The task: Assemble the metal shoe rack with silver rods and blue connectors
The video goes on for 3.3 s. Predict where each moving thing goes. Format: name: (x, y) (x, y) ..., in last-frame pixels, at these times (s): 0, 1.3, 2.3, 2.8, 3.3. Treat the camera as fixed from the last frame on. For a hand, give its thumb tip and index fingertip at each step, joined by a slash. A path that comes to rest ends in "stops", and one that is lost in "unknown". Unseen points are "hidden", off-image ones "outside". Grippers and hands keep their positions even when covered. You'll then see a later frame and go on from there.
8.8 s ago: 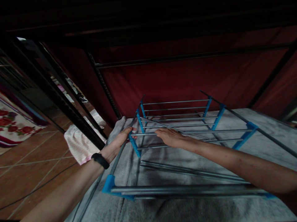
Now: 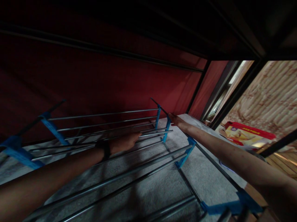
metal shoe rack with blue connectors: (116, 160) (119, 159) (120, 159) (119, 159) (122, 157)
left hand: (140, 140)/(144, 141) (145, 129)/(147, 127) (145, 129)/(150, 127) (145, 131)/(152, 125) (168, 121)/(168, 120)
right hand: (166, 113)/(165, 116) (169, 125)/(164, 119) (170, 123)/(165, 117) (170, 123)/(168, 122) (171, 124)/(169, 122)

